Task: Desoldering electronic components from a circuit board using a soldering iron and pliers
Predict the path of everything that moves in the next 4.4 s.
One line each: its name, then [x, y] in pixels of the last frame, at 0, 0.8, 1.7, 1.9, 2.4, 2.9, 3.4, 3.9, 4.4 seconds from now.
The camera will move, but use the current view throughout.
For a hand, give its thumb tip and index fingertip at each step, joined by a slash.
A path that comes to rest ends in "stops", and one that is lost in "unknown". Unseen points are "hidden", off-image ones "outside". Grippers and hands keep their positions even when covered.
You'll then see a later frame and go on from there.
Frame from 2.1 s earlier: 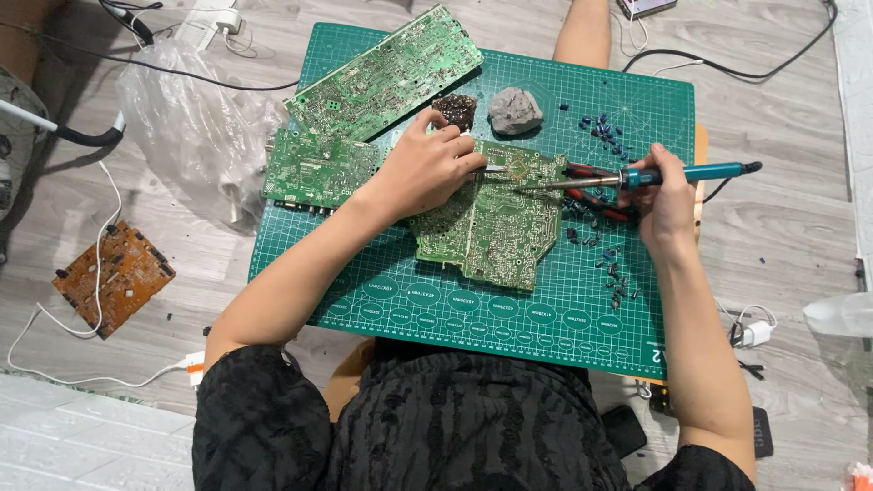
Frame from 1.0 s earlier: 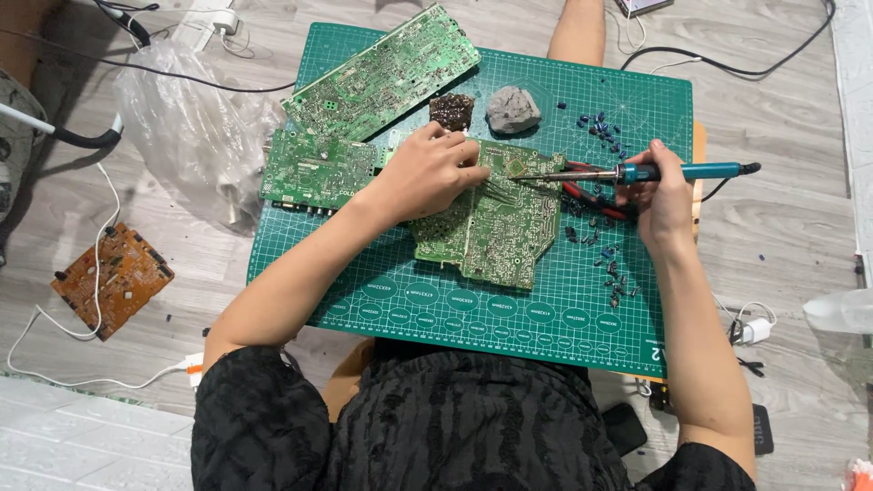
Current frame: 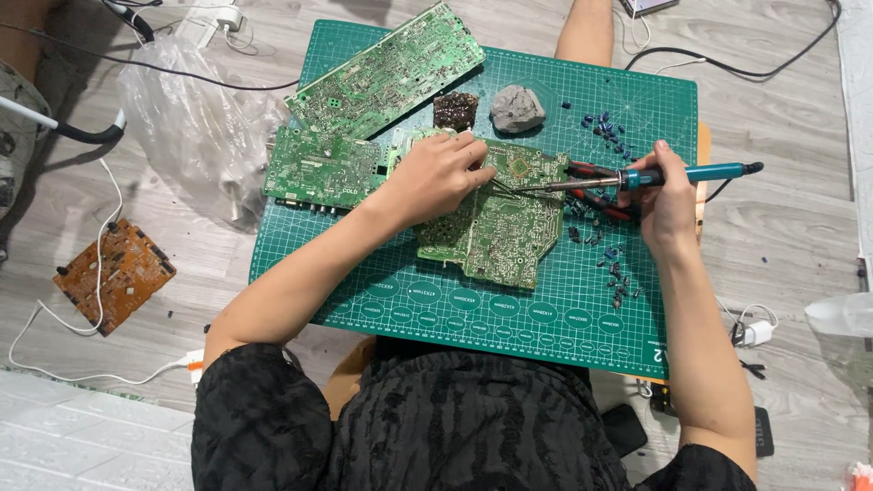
left hand: [484, 160]/[492, 169] [485, 154]/[484, 162] [472, 154]/[466, 160] stops
right hand: [666, 140]/[635, 167] [669, 140]/[636, 163] [671, 141]/[640, 165] [664, 140]/[636, 164] [664, 139]/[638, 164] [667, 137]/[640, 161] [647, 146]/[637, 173] stops

